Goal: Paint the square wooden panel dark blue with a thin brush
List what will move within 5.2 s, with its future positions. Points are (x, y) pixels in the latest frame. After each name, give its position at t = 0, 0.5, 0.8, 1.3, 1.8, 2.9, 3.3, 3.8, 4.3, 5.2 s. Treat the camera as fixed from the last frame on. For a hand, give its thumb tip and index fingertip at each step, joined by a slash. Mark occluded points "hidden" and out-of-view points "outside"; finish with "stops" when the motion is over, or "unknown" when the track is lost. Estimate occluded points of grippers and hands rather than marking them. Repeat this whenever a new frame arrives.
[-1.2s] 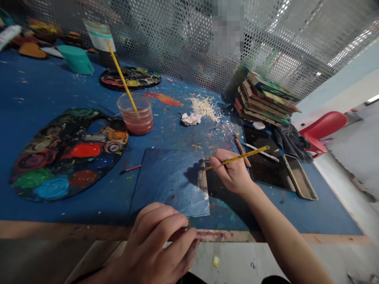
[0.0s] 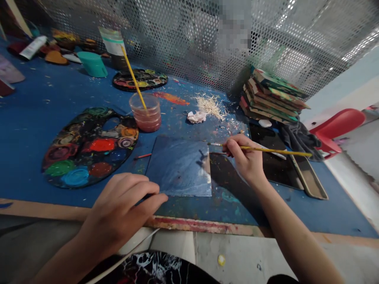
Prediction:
thin yellow paintbrush: (259, 149) (230, 151) (229, 150) (242, 143) (208, 130) (120, 122) (116, 124) (186, 101) (238, 143) (238, 152)
square blue-painted wooden panel: (180, 166) (177, 164) (177, 164) (177, 167) (181, 170) (188, 161) (188, 161) (182, 173) (178, 163) (179, 163)
left hand: (154, 200)/(164, 200) (190, 206)/(193, 199) (187, 207)/(193, 199) (187, 207)/(190, 200) (189, 217)/(187, 207) (189, 224)/(186, 212) (188, 227)/(185, 214) (187, 220)/(186, 206) (183, 204)/(189, 197) (182, 204)/(189, 196)
right hand: (227, 142)/(223, 150) (206, 162)/(220, 173) (203, 160)/(221, 172) (225, 136)/(229, 154) (171, 134)/(176, 140) (91, 136)/(103, 148) (79, 143)/(91, 152) (142, 105)/(156, 128) (216, 149)/(222, 160) (212, 163)/(220, 172)

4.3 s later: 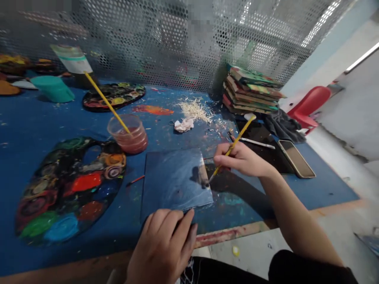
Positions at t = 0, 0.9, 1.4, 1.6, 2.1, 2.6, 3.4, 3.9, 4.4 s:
thin yellow paintbrush: (231, 149) (233, 158) (234, 150) (233, 155) (232, 151) (229, 154) (226, 157) (233, 156) (232, 169)
right hand: (211, 160)/(220, 168) (211, 175)/(220, 181) (213, 162)/(224, 172) (212, 169)/(225, 176) (211, 165)/(222, 172) (209, 163)/(218, 172) (204, 168)/(217, 177) (204, 159)/(215, 169) (201, 182)/(208, 190)

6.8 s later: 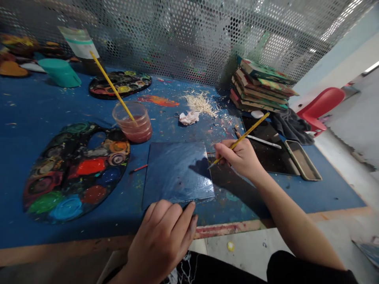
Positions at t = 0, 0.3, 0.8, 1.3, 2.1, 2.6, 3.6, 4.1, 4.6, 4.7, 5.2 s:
thin yellow paintbrush: (239, 141) (240, 142) (237, 141) (239, 146) (242, 159) (237, 183) (222, 174) (201, 169) (184, 211) (186, 214) (197, 221)
square blue-painted wooden panel: (178, 173) (179, 173) (178, 173) (179, 173) (178, 172) (179, 172) (172, 177) (164, 182) (165, 183) (166, 183) (169, 180)
left hand: (193, 217)/(195, 206) (195, 216)/(197, 205) (194, 215)/(195, 205) (193, 216)/(195, 205) (192, 214)/(195, 205) (195, 215)/(195, 205) (143, 225)/(145, 225) (137, 223)/(130, 236) (132, 227)/(131, 237) (134, 229)/(138, 228) (139, 230)/(145, 221)
right hand: (213, 145)/(219, 162) (212, 144)/(222, 161) (213, 140)/(221, 157) (214, 139)/(220, 155) (219, 157)/(227, 178) (215, 178)/(229, 199) (194, 171)/(208, 193) (173, 165)/(186, 185) (146, 204)/(162, 220) (152, 203)/(165, 219) (169, 204)/(171, 217)

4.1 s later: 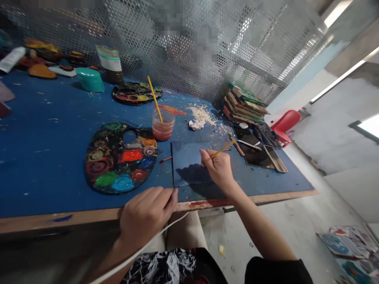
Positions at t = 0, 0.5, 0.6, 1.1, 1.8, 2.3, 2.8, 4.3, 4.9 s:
thin yellow paintbrush: (218, 153) (212, 176) (213, 178) (219, 183) (232, 173) (238, 166) (194, 162) (186, 158) (205, 151)
left hand: (174, 191)/(167, 203) (172, 193)/(168, 203) (174, 194)/(172, 197) (176, 196)/(177, 193) (175, 195)/(177, 190) (175, 193)/(176, 190) (174, 193)/(169, 204) (174, 193)/(168, 205) (175, 193)/(175, 193)
right hand: (201, 149)/(205, 167) (192, 169)/(193, 188) (194, 170)/(194, 188) (203, 172)/(197, 187) (220, 164)/(220, 181) (223, 161)/(218, 160) (179, 161)/(170, 158) (173, 157)/(160, 149) (200, 151)/(192, 146)

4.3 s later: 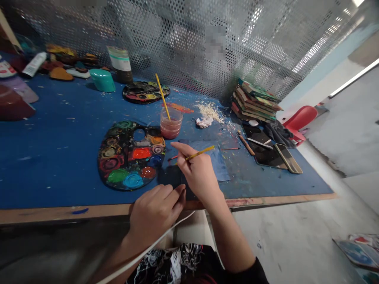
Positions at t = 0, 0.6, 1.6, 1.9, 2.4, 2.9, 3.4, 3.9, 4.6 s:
thin yellow paintbrush: (194, 155) (213, 149) (266, 165) (256, 183) (245, 202) (245, 178) (244, 172) (232, 146) (224, 145)
square blue-painted wooden panel: (207, 160) (201, 162) (223, 173) (224, 170) (206, 183) (214, 170) (216, 166) (213, 165) (212, 166)
left hand: (182, 190)/(177, 202) (183, 191)/(183, 191) (189, 180)/(193, 177) (201, 169)/(203, 159) unknown
right hand: (181, 155)/(168, 146) (208, 149)/(199, 144) (272, 162)/(264, 159) (252, 177)/(246, 176) (241, 184)/(236, 177) (242, 167)/(236, 162) (244, 162)/(238, 159) (216, 142)/(217, 159) (215, 142)/(214, 153)

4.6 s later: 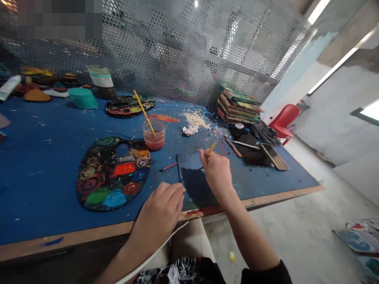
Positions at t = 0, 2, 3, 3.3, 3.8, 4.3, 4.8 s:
thin yellow paintbrush: (209, 152) hidden (195, 142) (197, 146) (198, 154) (226, 167) (232, 170)

